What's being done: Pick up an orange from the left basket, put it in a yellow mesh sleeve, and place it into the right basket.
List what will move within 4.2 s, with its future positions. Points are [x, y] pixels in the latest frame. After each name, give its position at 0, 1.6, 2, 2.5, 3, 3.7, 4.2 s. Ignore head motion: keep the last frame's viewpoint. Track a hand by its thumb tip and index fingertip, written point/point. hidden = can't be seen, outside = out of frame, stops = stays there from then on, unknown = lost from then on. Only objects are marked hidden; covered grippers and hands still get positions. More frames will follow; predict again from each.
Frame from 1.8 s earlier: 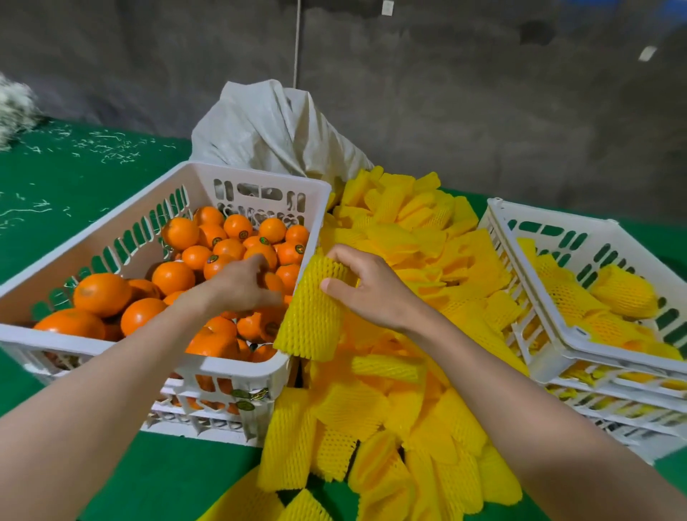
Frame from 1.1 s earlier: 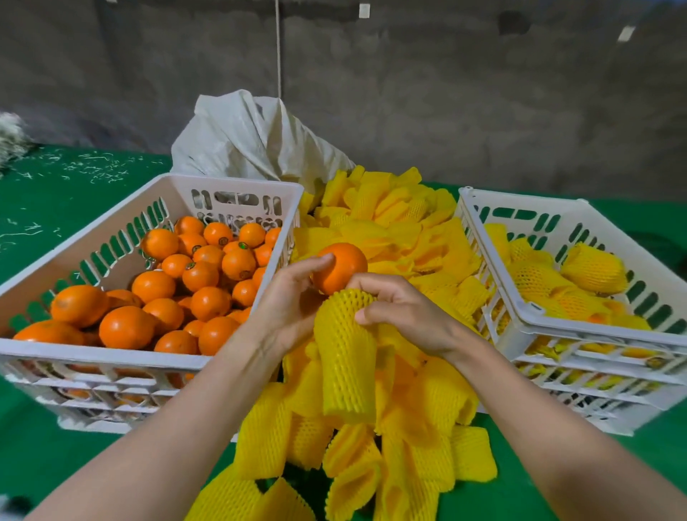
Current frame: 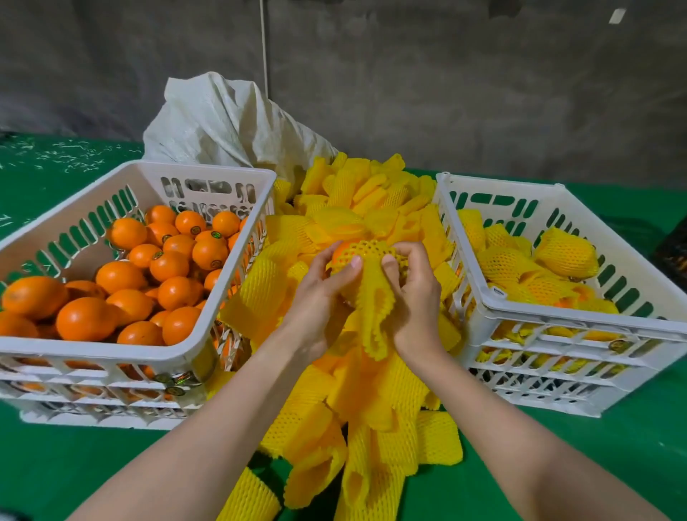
orange: [355, 265] [354, 286] [352, 287] [360, 290] [356, 290] [357, 287] [370, 272]
yellow mesh sleeve: [371, 292] [361, 291] [357, 291] [360, 282] [355, 285] [358, 287] [375, 269]
left hand: [361, 262]/[354, 242] [326, 238]/[316, 287] [323, 245]/[341, 270] [325, 242]/[344, 270] [331, 235]/[359, 256] [363, 248]/[372, 260] [330, 230]/[376, 244]

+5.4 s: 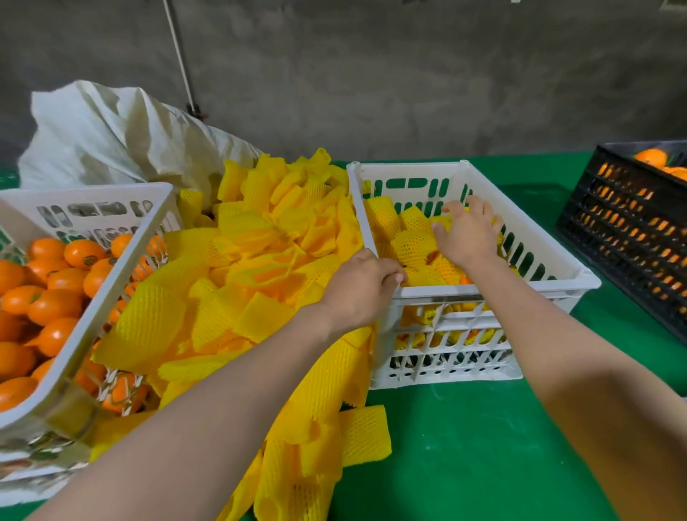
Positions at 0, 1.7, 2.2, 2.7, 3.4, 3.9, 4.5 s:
orange: hidden hidden hidden [48, 320] [130, 257] [181, 274] [208, 308]
yellow mesh sleeve: hidden [91, 314] outside [44, 298] [162, 335] [236, 303] [215, 316]
left hand: [396, 269]/[403, 271] [104, 296]/[95, 296] outside/[18, 287] [52, 331]/[69, 296] [129, 245]/[134, 224] [202, 282]/[188, 234] [182, 270]/[221, 276]
right hand: [435, 222]/[447, 203] [91, 296]/[109, 271] outside [53, 251]/[32, 242] [150, 291]/[117, 292] [239, 262]/[225, 259] [209, 269]/[228, 285]

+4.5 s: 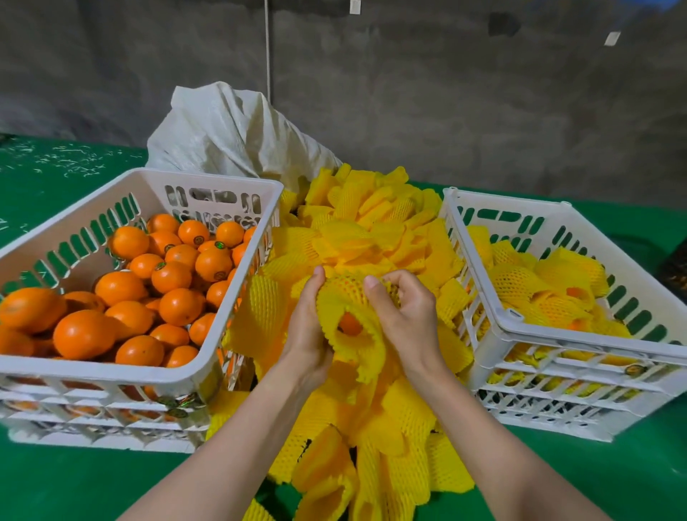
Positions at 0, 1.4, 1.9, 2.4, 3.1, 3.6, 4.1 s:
orange: [349, 308] [372, 303] [378, 304] [370, 311] [388, 302] [533, 265] hidden
yellow mesh sleeve: [354, 317] [368, 308] [377, 302] [372, 312] [400, 302] [556, 269] [547, 230]
left hand: [324, 268]/[358, 280] [325, 278]/[349, 301] [340, 268]/[346, 296] [362, 271]/[387, 295] [380, 261]/[400, 268] [482, 272]/[497, 260] [514, 300]/[526, 278]
right hand: [363, 273]/[377, 291] [391, 268]/[364, 278] [399, 271]/[375, 269] [405, 271]/[407, 308] [389, 313]/[410, 288] [517, 260]/[556, 245] [528, 240]/[545, 217]

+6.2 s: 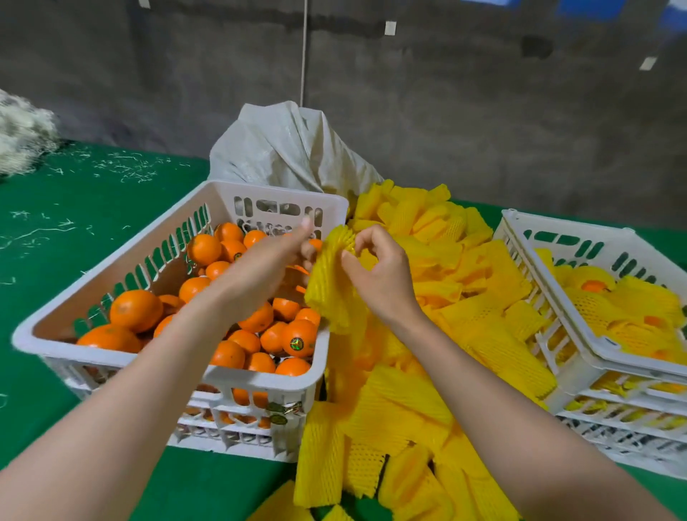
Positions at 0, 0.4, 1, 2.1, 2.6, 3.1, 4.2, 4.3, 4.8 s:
orange: hidden hidden [296, 279] [462, 323] [471, 313] [481, 330] [481, 327] [481, 327] [473, 335]
yellow mesh sleeve: [332, 279] [294, 297] [402, 306] [505, 354] [473, 353] [496, 333] [492, 328] [491, 325] [484, 338]
right hand: [342, 252]/[353, 252] [320, 273]/[332, 266] [387, 278]/[381, 264] [496, 299]/[490, 297] [501, 311]/[502, 330] [508, 290]/[495, 310] [507, 298]/[480, 295] [501, 297]/[476, 290] [507, 306]/[489, 310]

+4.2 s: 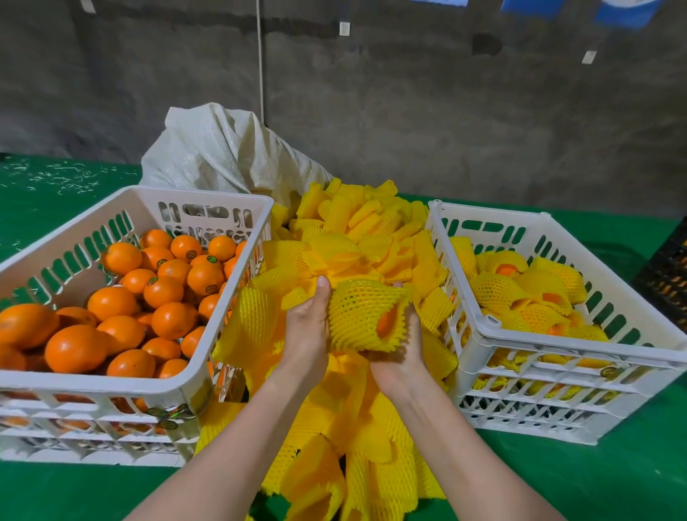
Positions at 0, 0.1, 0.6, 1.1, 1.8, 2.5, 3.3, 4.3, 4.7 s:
orange: [368, 316] [369, 316] [358, 324] [358, 342] [421, 295] hidden hidden hidden hidden
yellow mesh sleeve: [367, 316] [366, 314] [356, 326] [357, 344] [410, 294] [474, 242] [467, 246] stops
left hand: [328, 279]/[352, 292] [327, 279]/[352, 298] [337, 277]/[367, 308] [366, 302]/[381, 321] [410, 250]/[428, 269] [483, 301]/[496, 271] [393, 299]/[397, 291] [47, 326]/[69, 316] [47, 356]/[97, 316]
right hand: [393, 286]/[366, 285] [388, 285]/[365, 280] [383, 294]/[373, 299] [383, 297]/[392, 322] [398, 310]/[426, 262] [472, 248]/[492, 221] [387, 231]/[383, 231] [150, 312]/[149, 266] [146, 315]/[153, 281]

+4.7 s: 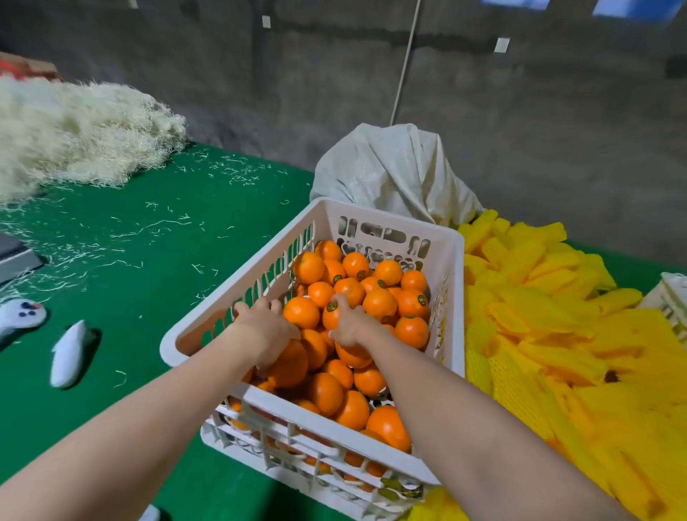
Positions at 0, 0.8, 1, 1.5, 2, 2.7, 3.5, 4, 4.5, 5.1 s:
orange with sticker: hidden hidden [379, 303] [371, 309] [359, 333] [423, 326] [585, 400] [597, 405] [604, 380] [612, 393]
yellow mesh sleeve: hidden hidden hidden hidden hidden hidden hidden [627, 416] [627, 467] [637, 483]
left hand: [262, 361]/[297, 327] [295, 322]/[321, 297] [291, 324]/[318, 297] [295, 317]/[316, 283] [339, 325]/[305, 343] [395, 288]/[394, 299] [626, 419]/[587, 368] [615, 401]/[599, 400] [600, 359]/[605, 375] [614, 372]/[605, 374]
right hand: [330, 334]/[336, 298] [377, 324]/[379, 295] [372, 316]/[390, 276] [363, 322]/[380, 289] [355, 338]/[370, 327] [409, 322]/[417, 301] [577, 448]/[577, 405] [643, 427]/[658, 369] [634, 468]/[638, 415] [643, 460]/[651, 456]

